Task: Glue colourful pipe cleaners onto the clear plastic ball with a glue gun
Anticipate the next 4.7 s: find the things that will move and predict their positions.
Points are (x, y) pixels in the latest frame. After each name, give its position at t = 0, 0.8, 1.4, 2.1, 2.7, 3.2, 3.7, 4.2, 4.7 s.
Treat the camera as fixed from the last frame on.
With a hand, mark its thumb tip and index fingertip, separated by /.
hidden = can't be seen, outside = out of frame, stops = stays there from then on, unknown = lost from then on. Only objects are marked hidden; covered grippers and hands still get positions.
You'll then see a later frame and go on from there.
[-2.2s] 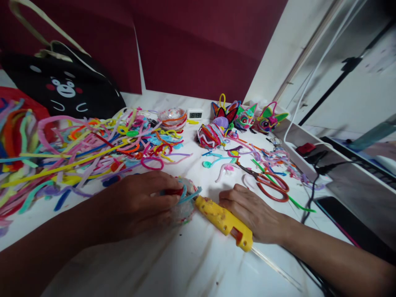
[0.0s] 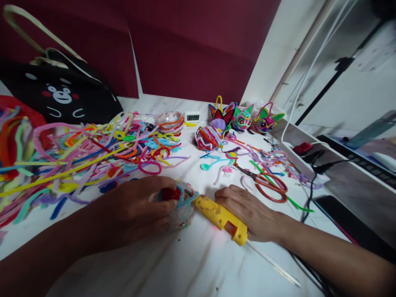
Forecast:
yellow hot glue gun: (221, 218) (217, 209) (221, 224) (220, 222) (219, 199) (223, 223) stops
left hand: (165, 212)/(175, 209) (164, 213)/(177, 208) (165, 212)/(176, 208) (165, 212)/(177, 210) (168, 216)/(169, 212) (167, 214)/(174, 210) (167, 215)/(173, 210) (165, 214)/(172, 212) (177, 214)/(167, 192)
right hand: (221, 229)/(213, 213) (216, 218)/(209, 206) (222, 228)/(215, 216) (223, 222)/(215, 212) (228, 204)/(215, 191) (195, 195)/(197, 196) (189, 187)/(188, 190) (188, 184)/(184, 188) (189, 183)/(183, 184)

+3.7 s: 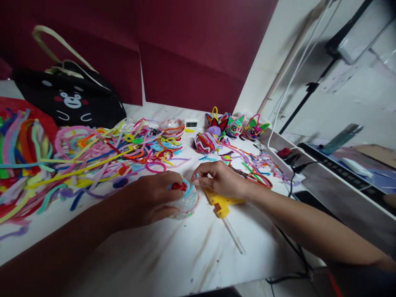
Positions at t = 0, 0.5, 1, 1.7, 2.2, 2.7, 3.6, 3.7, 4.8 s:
clear plastic ball with red and blue centre: (184, 198) (184, 198) (181, 196) (175, 202) (178, 204) (179, 204) (180, 203) (180, 204) hidden
left hand: (175, 204)/(181, 200) (173, 204)/(179, 202) (182, 206)/(173, 187) (163, 216)/(176, 182) (178, 209)/(182, 185) (182, 201)/(183, 190) (186, 196)/(183, 176) (189, 202)/(183, 185) unknown
right hand: (193, 182)/(192, 184) (191, 180)/(187, 184) (192, 180)/(186, 181) (189, 194)/(191, 198) (190, 196)/(191, 198) (192, 194)/(193, 195) (190, 193)/(184, 189) (191, 192)/(185, 190) (191, 192)/(189, 196)

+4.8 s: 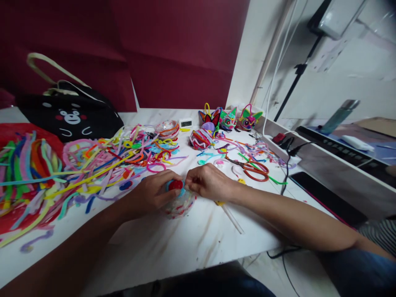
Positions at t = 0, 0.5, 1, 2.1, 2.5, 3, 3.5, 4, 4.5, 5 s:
yellow hot glue gun: (220, 202) (220, 202) (214, 189) (215, 195) (214, 201) (214, 205) (215, 202) (214, 203) (215, 209) (215, 210)
right hand: (190, 186)/(188, 190) (189, 186)/(188, 187) (212, 192)/(210, 193) (220, 198)/(215, 193) (218, 205)/(212, 197) (222, 200)/(212, 200) (219, 198)/(214, 199) (219, 198)/(211, 197) (218, 205)/(212, 204) (218, 206)/(214, 208)

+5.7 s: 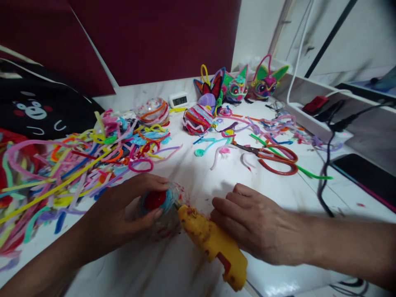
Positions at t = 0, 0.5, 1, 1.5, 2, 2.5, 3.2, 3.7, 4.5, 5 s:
yellow hot glue gun: (213, 240) (214, 238) (213, 242) (214, 242) (214, 234) (210, 227) (209, 228) (210, 238) (207, 248) (208, 238)
right hand: (218, 227)/(210, 220) (220, 223)/(211, 217) (219, 228)/(211, 221) (219, 229)/(211, 221) (219, 223)/(213, 216) (218, 219)/(212, 215) (220, 231)/(210, 216) (221, 241)/(215, 225) (217, 249)/(209, 232) (218, 239)/(210, 226)

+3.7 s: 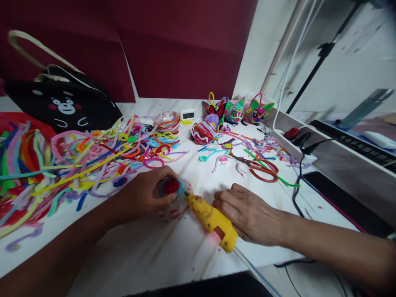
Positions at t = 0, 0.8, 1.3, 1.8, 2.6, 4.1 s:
yellow hot glue gun: (212, 219) (208, 229) (209, 223) (207, 218) (205, 229) (218, 201)
right hand: (221, 218)/(215, 212) (218, 224)/(211, 216) (218, 221)/(211, 213) (217, 219)/(209, 210) (215, 229)/(208, 219) (227, 203)/(220, 195)

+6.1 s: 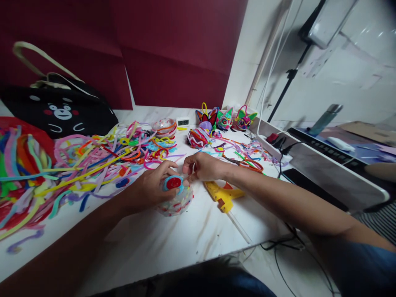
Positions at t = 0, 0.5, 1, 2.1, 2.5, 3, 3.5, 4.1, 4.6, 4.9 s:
clear plastic ball with red and blue centre: (174, 194) (175, 193) (175, 193) (177, 195) (175, 193) (176, 192) (178, 190) (186, 190) stops
left hand: (179, 189)/(177, 173) (180, 189)/(180, 172) (186, 184)/(183, 173) (181, 186)/(181, 180) (180, 186)/(179, 174) (185, 197)/(175, 173) (182, 203)/(173, 167) (196, 195)/(193, 176) (192, 191)/(193, 176) (190, 193)/(184, 166)
right hand: (185, 185)/(185, 177) (186, 190)/(186, 177) (177, 178)/(188, 174) (185, 188)/(182, 174) (204, 167)/(201, 173) (245, 196)/(242, 199) (239, 199)/(232, 191) (238, 199)/(232, 192) (230, 195)/(224, 190) (230, 193)/(224, 189)

